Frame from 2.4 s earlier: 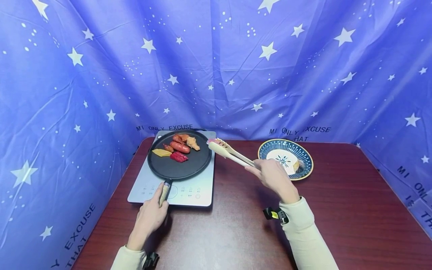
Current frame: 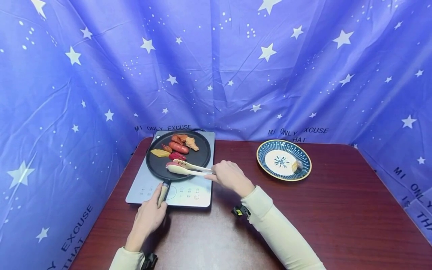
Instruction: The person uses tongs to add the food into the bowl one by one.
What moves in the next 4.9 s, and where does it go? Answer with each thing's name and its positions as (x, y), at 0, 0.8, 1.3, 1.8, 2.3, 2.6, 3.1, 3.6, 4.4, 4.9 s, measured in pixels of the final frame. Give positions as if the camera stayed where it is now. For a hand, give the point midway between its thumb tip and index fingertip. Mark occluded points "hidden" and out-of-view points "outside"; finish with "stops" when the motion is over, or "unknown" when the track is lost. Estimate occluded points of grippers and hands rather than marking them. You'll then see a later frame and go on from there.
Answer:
cream-tipped kitchen tongs: (193, 170) (190, 169) (188, 168) (185, 168) (184, 168) (183, 168) (181, 166) (180, 165) (193, 160) (225, 156)
pink fish sushi piece: (173, 165) (171, 164) (169, 163) (167, 162) stops
right hand: (216, 179) (210, 178) (208, 178) (205, 177) (202, 177) (201, 177) (199, 175) (198, 174) (212, 171) (244, 169)

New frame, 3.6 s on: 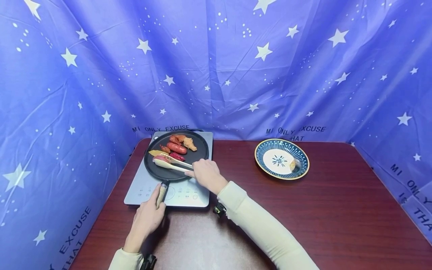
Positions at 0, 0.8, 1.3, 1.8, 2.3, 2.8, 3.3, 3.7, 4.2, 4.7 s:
cream-tipped kitchen tongs: (178, 166) (191, 160) (223, 156) (264, 159) (297, 170) (311, 173) (303, 172) (309, 175) (308, 174) (297, 172)
pale yellow sushi piece: (293, 164) (293, 164) (293, 164) (293, 164) (293, 164) (293, 164) (293, 164) (293, 164) (293, 164) (281, 163)
right hand: (196, 174) (210, 170) (242, 169) (282, 173) (313, 186) (328, 191) (319, 188) (328, 189) (325, 190) (315, 187)

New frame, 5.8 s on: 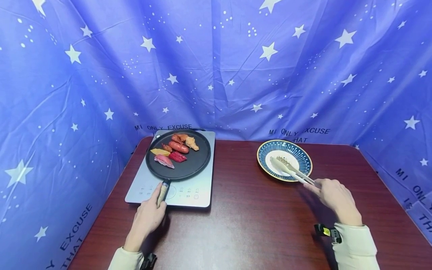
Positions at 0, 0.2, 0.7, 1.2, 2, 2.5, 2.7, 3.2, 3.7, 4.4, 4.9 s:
cream-tipped kitchen tongs: (297, 173) (297, 174) (297, 172) (299, 171) (300, 169) (295, 163) (288, 159) (264, 156) (240, 157) (215, 160) (210, 158)
pale yellow sushi piece: (281, 164) (281, 165) (281, 162) (280, 158) (282, 156) (275, 149) (270, 147) (246, 144) (220, 146) (196, 153) (193, 153)
right hand: (314, 188) (313, 189) (314, 187) (315, 185) (317, 181) (314, 178) (310, 176) (289, 173) (262, 171) (234, 170) (230, 169)

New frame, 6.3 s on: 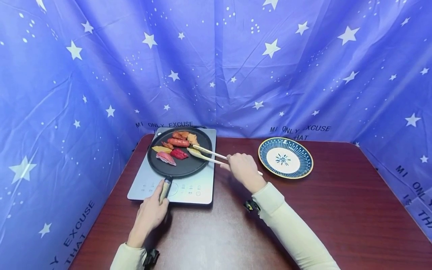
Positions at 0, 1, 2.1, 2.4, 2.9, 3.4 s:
cream-tipped kitchen tongs: (212, 156) (210, 159) (265, 156) (282, 160) (297, 169) (305, 174)
right hand: (232, 166) (229, 170) (285, 171) (302, 176) (316, 186) (326, 193)

